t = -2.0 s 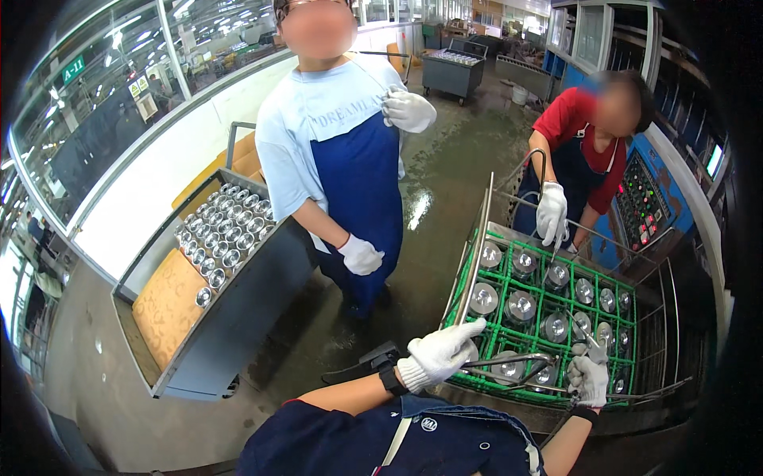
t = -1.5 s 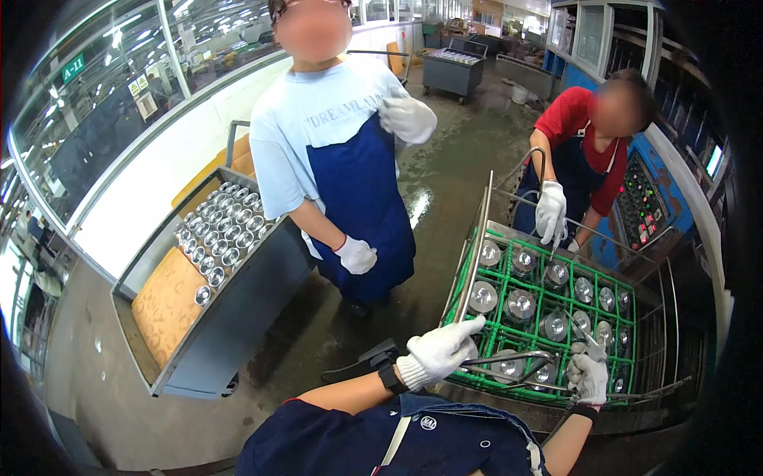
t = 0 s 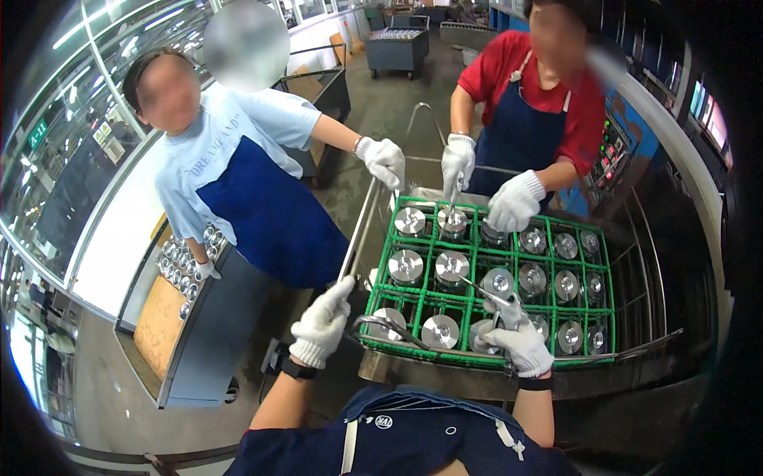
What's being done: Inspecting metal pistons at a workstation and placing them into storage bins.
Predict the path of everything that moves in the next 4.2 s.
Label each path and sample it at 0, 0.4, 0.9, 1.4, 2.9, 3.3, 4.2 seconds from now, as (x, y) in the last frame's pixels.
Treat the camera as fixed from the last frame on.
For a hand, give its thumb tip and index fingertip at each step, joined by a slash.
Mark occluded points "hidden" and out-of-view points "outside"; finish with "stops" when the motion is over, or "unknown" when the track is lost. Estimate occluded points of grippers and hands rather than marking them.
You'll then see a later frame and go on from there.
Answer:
metal air blow gun: (507, 311) (523, 311) (498, 422) (485, 431) (527, 374) (538, 368) (515, 347)
silver metal piston: (386, 325) (386, 325) (382, 329) (380, 319) (461, 247) (460, 250) (475, 272)
left hand: (343, 309)/(348, 283) (364, 280)/(362, 259) (386, 325)/(385, 317) (385, 323)/(387, 317) (447, 259)/(455, 195) (440, 233)/(456, 200) (459, 237)/(487, 256)
right hand: (492, 336)/(489, 305) (503, 337)/(501, 303) (482, 422)/(485, 420) (467, 429)/(468, 430) (487, 373)/(494, 362) (494, 373)/(500, 362) (488, 350)/(491, 337)

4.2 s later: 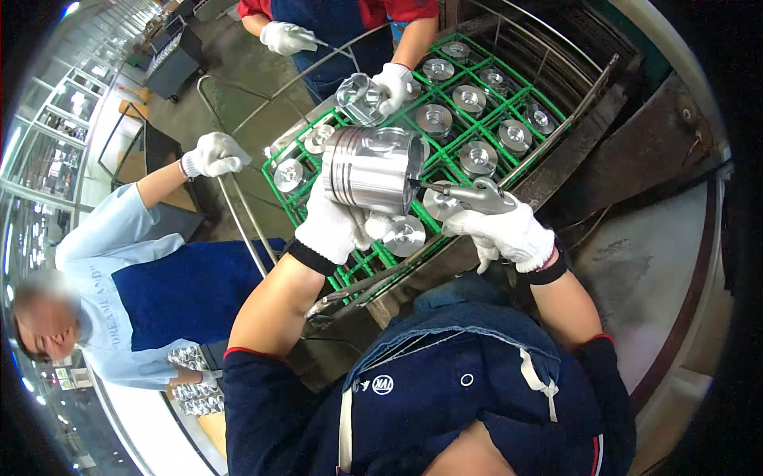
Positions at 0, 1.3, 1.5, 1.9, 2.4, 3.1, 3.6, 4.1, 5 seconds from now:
metal air blow gun: (479, 196) (481, 219) (510, 204) (488, 199) (490, 158) (482, 198) (476, 214) (468, 229) (471, 231)
silver metal piston: (372, 170) (342, 158) (374, 150) (360, 149) (350, 152) (346, 161) (382, 166) (359, 201) (348, 207)
left hand: (330, 155)/(371, 146) (338, 165)/(344, 156) (357, 152)/(353, 145) (358, 147)/(351, 124) (353, 133)/(349, 121) (321, 128)/(326, 117) (369, 165)/(369, 165) (349, 210)/(349, 205) (352, 191)/(335, 177)
right hand: (457, 223)/(449, 207) (454, 241)/(458, 229) (476, 218)/(480, 204) (464, 220)/(460, 196) (477, 197)/(472, 188) (455, 215)/(453, 202) (460, 229)/(451, 219) (459, 249)/(464, 239) (460, 262)/(455, 244)

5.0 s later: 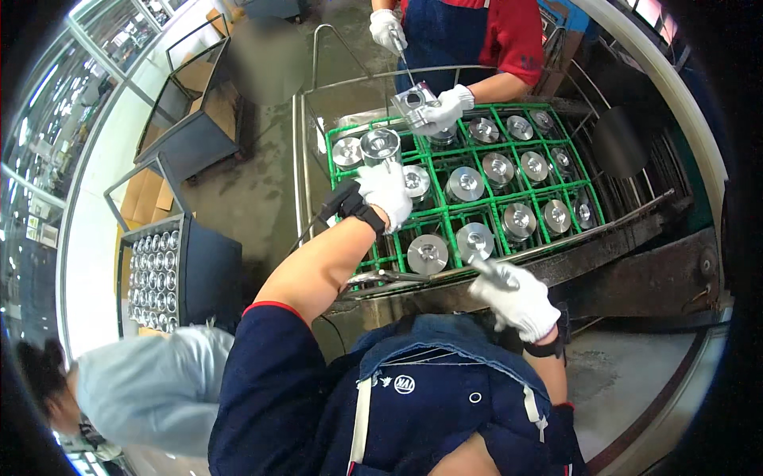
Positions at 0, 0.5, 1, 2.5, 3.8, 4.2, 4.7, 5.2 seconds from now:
metal air blow gun: (496, 275) (547, 301) (537, 317) (550, 307) (507, 264) (544, 282) (522, 287) (518, 297)
silver metal piston: (427, 255) (428, 256) (427, 260) (456, 203) (440, 186) (442, 174) (429, 187) (427, 196)
left hand: (403, 192)/(394, 171) (435, 252)/(431, 233) (427, 247)/(424, 247) (438, 212)/(439, 140) (421, 157)/(454, 169) (416, 166)/(442, 168) (415, 180)/(419, 167) (420, 190)/(415, 162)
right hand: (475, 297)/(475, 281) (522, 314)/(527, 311) (512, 332)/(512, 333) (523, 314)/(522, 312) (483, 280)/(479, 278) (512, 293)/(507, 297) (494, 295)/(495, 284) (496, 302)/(497, 294)

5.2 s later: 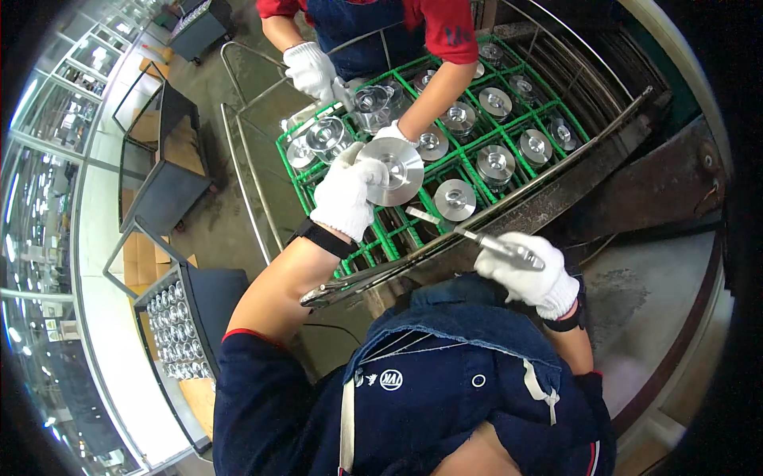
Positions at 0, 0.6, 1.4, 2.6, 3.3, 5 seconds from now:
metal air blow gun: (510, 251) (535, 240) (472, 116) (372, 144) (414, 165) hidden
silver metal piston: hidden (345, 191) (345, 191) (345, 191) (345, 191) (378, 190)
silver metal piston: (389, 171) (422, 188) (427, 171) (427, 171) (427, 171) (413, 173)
silver metal piston: (328, 138) (328, 138) (328, 138) (328, 138) (328, 138) (349, 147)
left hand: (375, 170)/(365, 142) (412, 176)/(419, 154) (297, 254)/(272, 206) (310, 292)/(294, 245) (310, 289)/(291, 251) (353, 164)/(351, 159)
right hand: (488, 264)/(487, 254) (512, 254)/(516, 253) (470, 137)/(480, 131) (376, 159)/(385, 152) (418, 180)/(418, 170) (409, 166)/(397, 158)

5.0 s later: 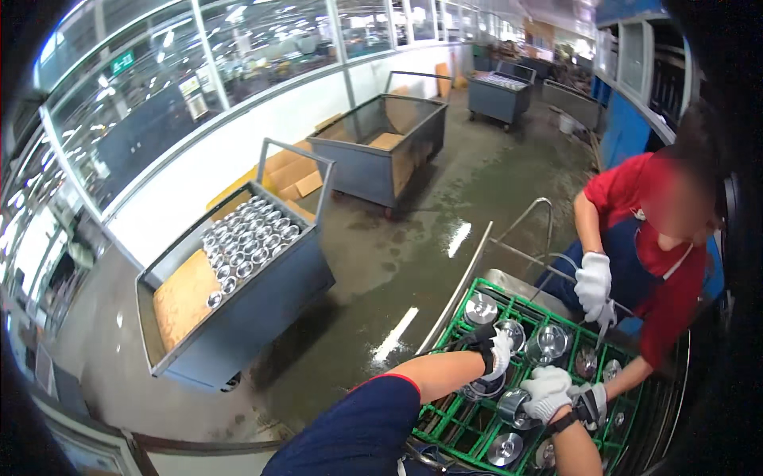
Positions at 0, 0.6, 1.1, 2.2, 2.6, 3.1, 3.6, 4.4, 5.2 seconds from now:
silver metal piston: (484, 378) (507, 363) (296, 363) (195, 356) (188, 330) (192, 320) (211, 309) (220, 313) (206, 303)
silver metal piston: (517, 408) (546, 399) (567, 373) (268, 273) (238, 278) (242, 290) (244, 291) (233, 288) (233, 287)
silver metal piston: (509, 337) (494, 291) (260, 335) (170, 354) (166, 339) (173, 323) (203, 300) (216, 300) (208, 293)
silver metal piston: (548, 344) (561, 343) (596, 330) (271, 241) (234, 257) (233, 273) (235, 274) (226, 271) (225, 269)
left hand: (496, 346)/(498, 341) (495, 341)/(499, 323) (282, 350)/(284, 343) (188, 359)/(188, 359) (186, 335)/(185, 336) (195, 323)/(194, 326) (216, 306)/(214, 307) (229, 310)/(228, 307) (223, 358)/(216, 358)
right hand: (522, 403)/(523, 389) (544, 370)/(545, 365) (583, 358)/(593, 349) (273, 259)/(268, 254) (239, 267)/(238, 266) (234, 284)/(241, 281) (241, 288)/(242, 288) (235, 284)/(235, 286) (231, 286)/(231, 285)

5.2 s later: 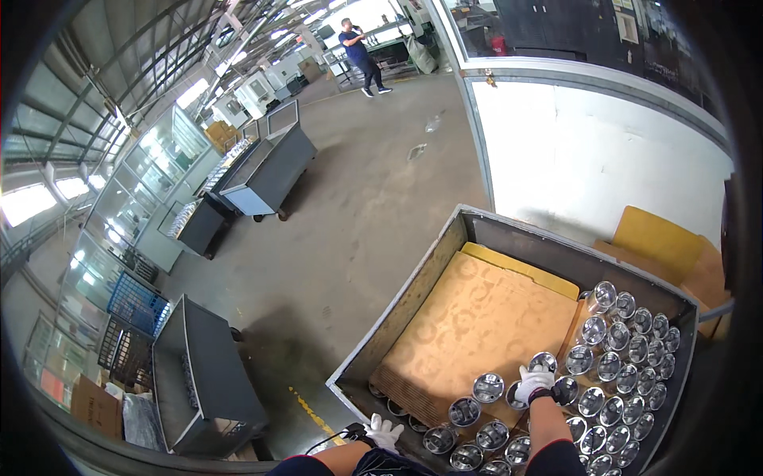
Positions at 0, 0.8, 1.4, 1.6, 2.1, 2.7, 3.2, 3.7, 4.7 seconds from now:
left hand: (396, 453)/(401, 427) (410, 447)/(418, 421) (408, 438)/(418, 425) (401, 435)/(413, 414) outside outside outside unknown
right hand: (520, 389)/(524, 375) (478, 450)/(509, 435) outside outside outside outside outside unknown

